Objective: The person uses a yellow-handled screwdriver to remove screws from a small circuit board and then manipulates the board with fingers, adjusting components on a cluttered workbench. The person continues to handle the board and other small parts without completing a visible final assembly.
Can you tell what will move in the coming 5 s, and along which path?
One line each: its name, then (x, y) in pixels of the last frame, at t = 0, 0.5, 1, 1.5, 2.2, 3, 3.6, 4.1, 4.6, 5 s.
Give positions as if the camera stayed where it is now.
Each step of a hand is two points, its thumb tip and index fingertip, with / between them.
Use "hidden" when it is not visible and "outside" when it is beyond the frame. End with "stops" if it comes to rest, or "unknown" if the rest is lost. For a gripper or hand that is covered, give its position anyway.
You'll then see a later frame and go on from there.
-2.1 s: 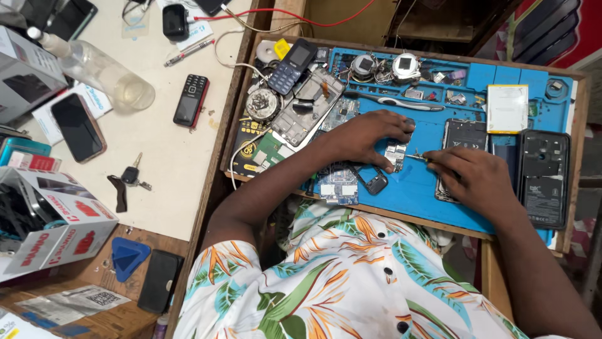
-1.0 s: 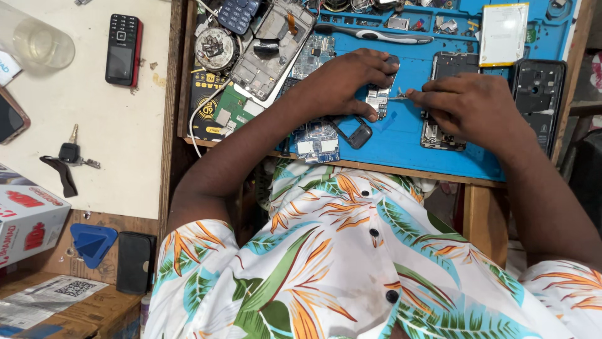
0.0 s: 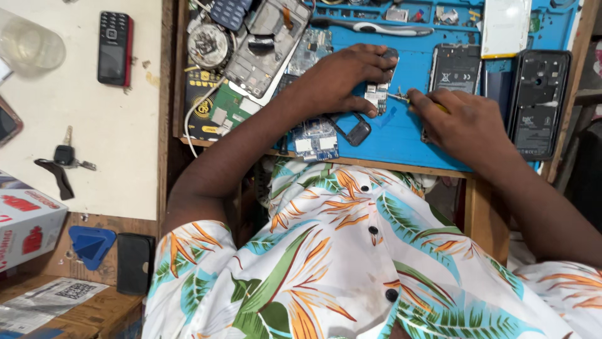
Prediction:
yellow-handled screwdriver: (421, 103) (422, 95) (412, 87) (417, 100) (409, 90) (401, 82) (399, 84) (398, 88) (405, 83) (411, 82)
right hand: (419, 119)/(412, 92) (419, 111)/(404, 88) (433, 103)/(406, 79) (412, 113)/(403, 93) (423, 102)/(416, 84) (431, 86)/(412, 77) (418, 89)/(411, 80) (418, 90)/(408, 81) (415, 93)/(404, 82) (409, 95)/(406, 83)

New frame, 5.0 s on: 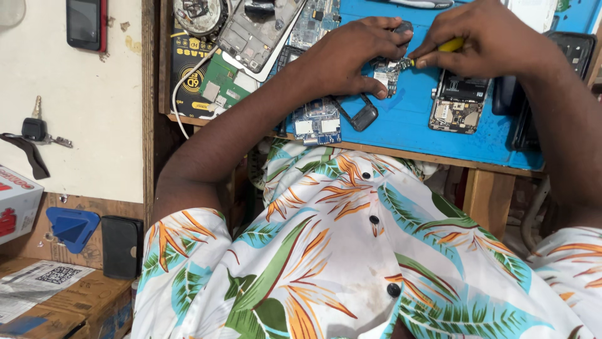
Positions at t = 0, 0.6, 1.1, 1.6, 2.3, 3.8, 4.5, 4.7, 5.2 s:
yellow-handled screwdriver: (428, 56) (427, 51) (428, 56) (422, 58) (427, 70) (400, 66) (413, 62) (417, 61) (428, 59)
small phone circuit board: (389, 67) (390, 69) (391, 69) (389, 68) (389, 68) (388, 70) (385, 80) (384, 78) (390, 69)
left hand: (378, 98)/(402, 53) (378, 100)/(405, 53) (380, 101)/(404, 54) (378, 100)/(403, 56) (375, 98)/(401, 56) (377, 100)/(400, 61) (381, 103)/(388, 66) (383, 102)/(390, 63) (374, 100)/(401, 54)
right hand: (425, 71)/(423, 57) (427, 66)/(416, 54) (426, 71)/(420, 58) (431, 68)/(418, 56) (421, 76)/(424, 68) (423, 72)/(411, 60) (413, 67)/(401, 62) (409, 70)/(404, 56) (420, 71)/(429, 49)

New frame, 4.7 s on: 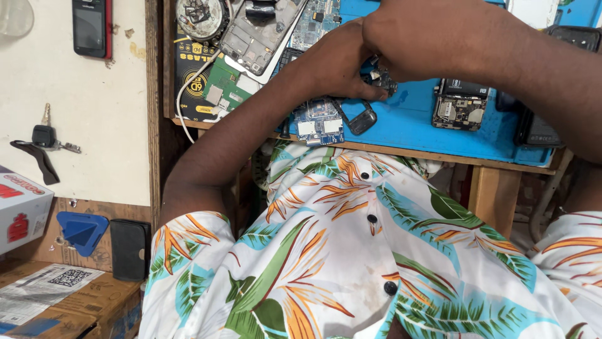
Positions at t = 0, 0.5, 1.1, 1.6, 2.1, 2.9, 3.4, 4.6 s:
yellow-handled screwdriver: (413, 58) (424, 55) (421, 55) (413, 61) (451, 57) outside (432, 13) (444, 3)
small phone circuit board: (381, 75) (386, 66) (384, 66) (383, 70) (388, 69) (399, 57) stops
small silver metal shield: (377, 73) (377, 73) (377, 73) (377, 73) (377, 73) (399, 65) (407, 42) (411, 15)
left hand: (380, 99)/(386, 61) (372, 97)/(398, 51) (376, 97)/(402, 53) (377, 98)/(395, 60) (383, 99)/(405, 45) (386, 67)/(392, 56) (396, 51)/(406, 38) (402, 20)/(409, 4)
right hand: (405, 67)/(400, 53) (416, 68)/(425, 45) (407, 67)/(407, 52) (396, 73)/(403, 59) (447, 65)/(454, 50) (450, 13)/(450, 7) (419, 36)/(417, 21) (425, 23)/(429, 2)

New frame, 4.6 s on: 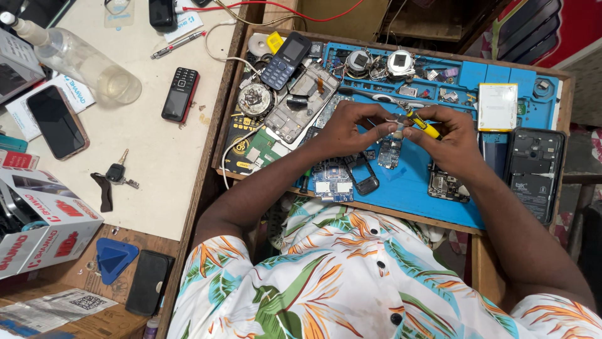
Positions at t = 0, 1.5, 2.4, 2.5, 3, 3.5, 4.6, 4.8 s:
yellow-handled screwdriver: (420, 122) (417, 117) (419, 117) (420, 117) (413, 124) (410, 124) (416, 115) (422, 104)
small silver metal shield: (397, 125) (394, 124) (396, 121) (396, 120) (393, 123) (393, 124) (399, 112) (400, 115)
left hand: (392, 128)/(396, 121) (387, 117)/(393, 114) (387, 120)/(394, 113) (387, 117)/(394, 98) (390, 125)/(383, 101) (390, 124)/(372, 114) (394, 125)/(380, 102) (391, 120)/(378, 103)
right hand: (408, 133)/(409, 121) (402, 129)/(405, 122) (405, 127)/(406, 121) (402, 130)/(406, 121) (398, 131)/(404, 119) (396, 132)/(401, 120) (406, 118)/(408, 108) (416, 112)/(413, 113)

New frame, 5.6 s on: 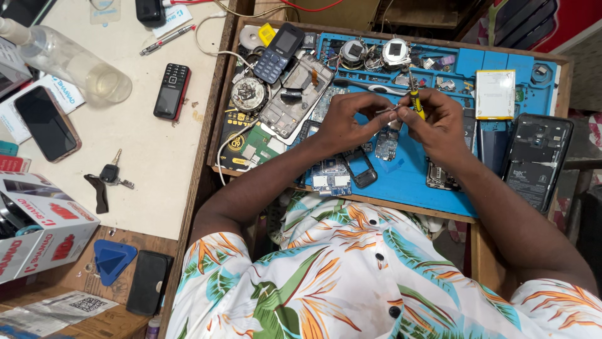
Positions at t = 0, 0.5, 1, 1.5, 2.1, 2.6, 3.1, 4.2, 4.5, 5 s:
yellow-handled screwdriver: (416, 100) (413, 100) (411, 106) (411, 111) (416, 99) (426, 92) (421, 115) (441, 97) (439, 98) (439, 101)
small silver metal shield: (391, 110) (392, 109) (394, 113) (392, 112) (397, 111) (405, 110) hidden hidden hidden hidden
left hand: (393, 116)/(391, 108) (391, 119)/(390, 107) (381, 125)/(384, 113) (382, 132)/(383, 121) (391, 121)/(393, 113) (399, 135)/(399, 115) (403, 155)/(400, 112) (469, 320)/(442, 318) (457, 317)/(469, 317) (443, 321)/(456, 317)
right hand: (405, 112)/(402, 103) (403, 112)/(400, 103) (401, 112)/(398, 105) (400, 113)/(399, 105) (405, 113)/(401, 107) (417, 105)/(411, 99) (407, 119)/(404, 118) (426, 100)/(425, 92) (424, 102)/(424, 95) (422, 105)/(421, 100)

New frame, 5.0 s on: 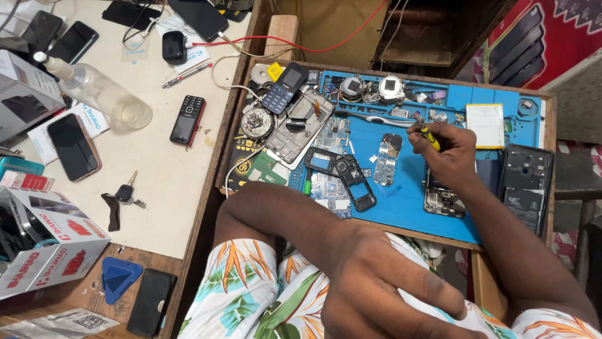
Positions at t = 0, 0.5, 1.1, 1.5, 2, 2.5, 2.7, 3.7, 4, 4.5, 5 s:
left hand: (426, 329)/(440, 327) (420, 330)/(432, 325) (416, 335)/(431, 332) outside/(427, 331) (433, 331)/(428, 329) (432, 326)/(445, 337) outside/(425, 335) outside outside/(420, 338) outside/(412, 336) outside/(403, 323)

